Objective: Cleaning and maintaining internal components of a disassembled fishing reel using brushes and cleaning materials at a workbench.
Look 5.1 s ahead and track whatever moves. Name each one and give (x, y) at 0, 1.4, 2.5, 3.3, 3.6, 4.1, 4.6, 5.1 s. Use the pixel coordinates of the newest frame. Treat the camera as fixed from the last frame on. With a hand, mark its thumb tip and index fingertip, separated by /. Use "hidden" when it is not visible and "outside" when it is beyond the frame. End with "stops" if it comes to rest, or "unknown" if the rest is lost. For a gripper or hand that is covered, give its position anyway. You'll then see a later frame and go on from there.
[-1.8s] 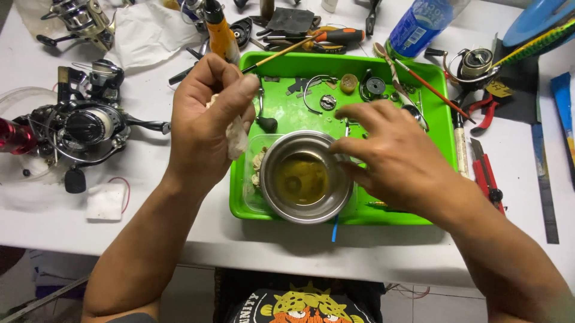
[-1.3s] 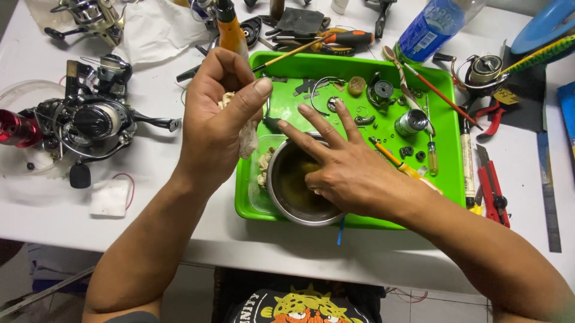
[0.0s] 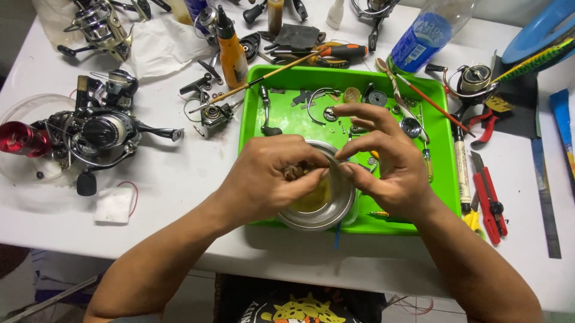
crumpled stained white tissue: (293, 171) (298, 178) stops
tiny metal washer: (339, 164) (329, 175) (332, 171) stops
left hand: (325, 170)/(328, 167) (322, 176)/(331, 175) (326, 177)/(331, 174) (327, 169)/(316, 182) (327, 176)/(319, 178) (326, 175)/(325, 176) (330, 176)/(325, 176) (330, 172)/(321, 180)
right hand: (343, 166)/(338, 159) (332, 174)/(338, 172) (339, 170)/(342, 167) (339, 171)/(337, 167) (334, 173)/(338, 166) (337, 171)/(340, 168) stops

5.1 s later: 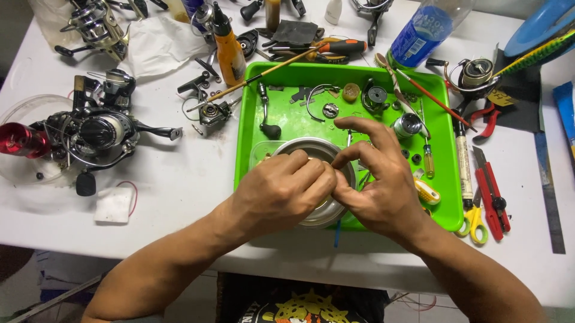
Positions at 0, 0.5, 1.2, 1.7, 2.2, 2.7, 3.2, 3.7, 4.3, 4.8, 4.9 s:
left hand: (327, 170)/(318, 178) (327, 176)/(331, 169) (325, 173)/(325, 169) (324, 176)/(328, 167) (324, 177)/(326, 172) (328, 176)/(325, 177) (330, 177)/(328, 178) (330, 175)/(324, 177) (326, 180)/(331, 174) (333, 179)/(325, 181) (328, 177)/(329, 174)
right hand: (336, 173)/(337, 167) (337, 167)/(339, 165) (337, 171)/(337, 167) (338, 173)/(339, 168) (337, 173)/(338, 169) (339, 175)/(339, 172) (338, 178)/(344, 180) (341, 176)/(341, 175) (338, 178)/(341, 172) (341, 179)/(341, 178) (339, 174)/(340, 173)

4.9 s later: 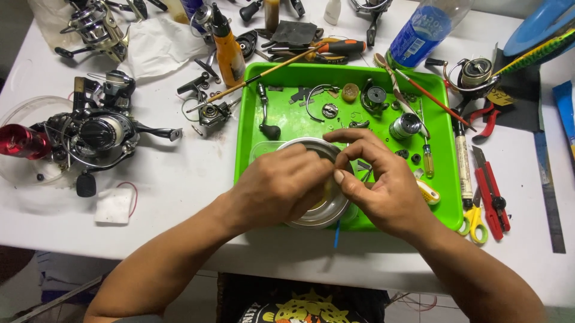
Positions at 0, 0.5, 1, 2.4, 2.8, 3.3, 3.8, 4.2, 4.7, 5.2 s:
crumpled stained white tissue: hidden (319, 165) (336, 146) (336, 174) (330, 173) (331, 178) (333, 181) (343, 187) (333, 181) (339, 185)
left hand: (326, 176)/(327, 174) (306, 160)/(315, 164) (322, 160)/(322, 160) (334, 182)/(333, 162) (330, 174)/(320, 160) (330, 174)/(317, 187) (335, 176)/(323, 186) (330, 176)/(338, 165) (326, 169)/(327, 170) (328, 172)/(333, 172)
right hand: (337, 174)/(338, 172) (319, 176)/(326, 170) (338, 174)/(342, 156) (339, 171)/(335, 162) (334, 173)/(330, 163) (337, 172)/(332, 165) (337, 173)/(334, 167) (344, 173)/(336, 169) (336, 177)/(328, 170) (341, 173)/(331, 172)

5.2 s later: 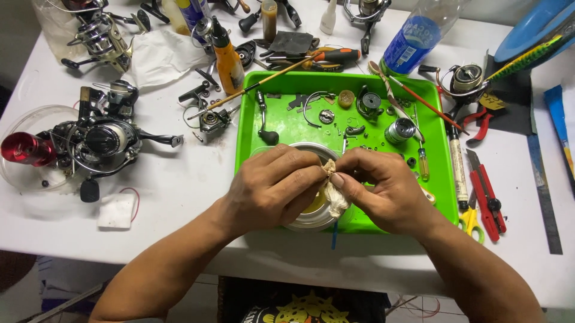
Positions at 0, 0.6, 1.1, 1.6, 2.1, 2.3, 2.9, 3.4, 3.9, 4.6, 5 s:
crumpled stained white tissue: (334, 187) (333, 177) (318, 182) (317, 195) (311, 197) (308, 199) (304, 186) (295, 174) (292, 173) (296, 196) (296, 183)
tiny metal washer: hidden hidden hidden hidden (330, 176) (326, 179) (354, 154) (330, 175) (367, 160) hidden hidden
left hand: (323, 174)/(328, 174) (316, 169)/(324, 166) (317, 169)/(325, 170) (315, 173)/(323, 174) (316, 175)/(321, 177) (318, 173)/(321, 177) (313, 175)/(320, 154) (326, 176)/(330, 169) (320, 174)/(322, 175) (319, 176)/(324, 180) (321, 183)/(328, 186)
right hand: (336, 176)/(327, 175) (342, 173)/(332, 167) (332, 174)/(333, 159) (329, 186)/(335, 168) (331, 181)/(331, 170) (329, 181)/(327, 173) (357, 158)/(355, 151) (332, 174)/(332, 172) (369, 173)/(374, 162) (389, 177)/(392, 168) (346, 187)/(346, 179)

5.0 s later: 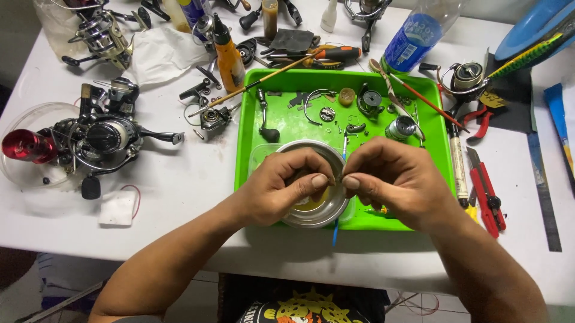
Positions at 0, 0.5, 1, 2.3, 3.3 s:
left hand: (323, 179)/(330, 183) (328, 186)/(331, 190) (330, 186)/(334, 192) stops
right hand: (348, 184)/(348, 175) (338, 187)/(341, 175) (337, 191)/(336, 177) (344, 191)/(339, 183) (336, 193)/(336, 178)

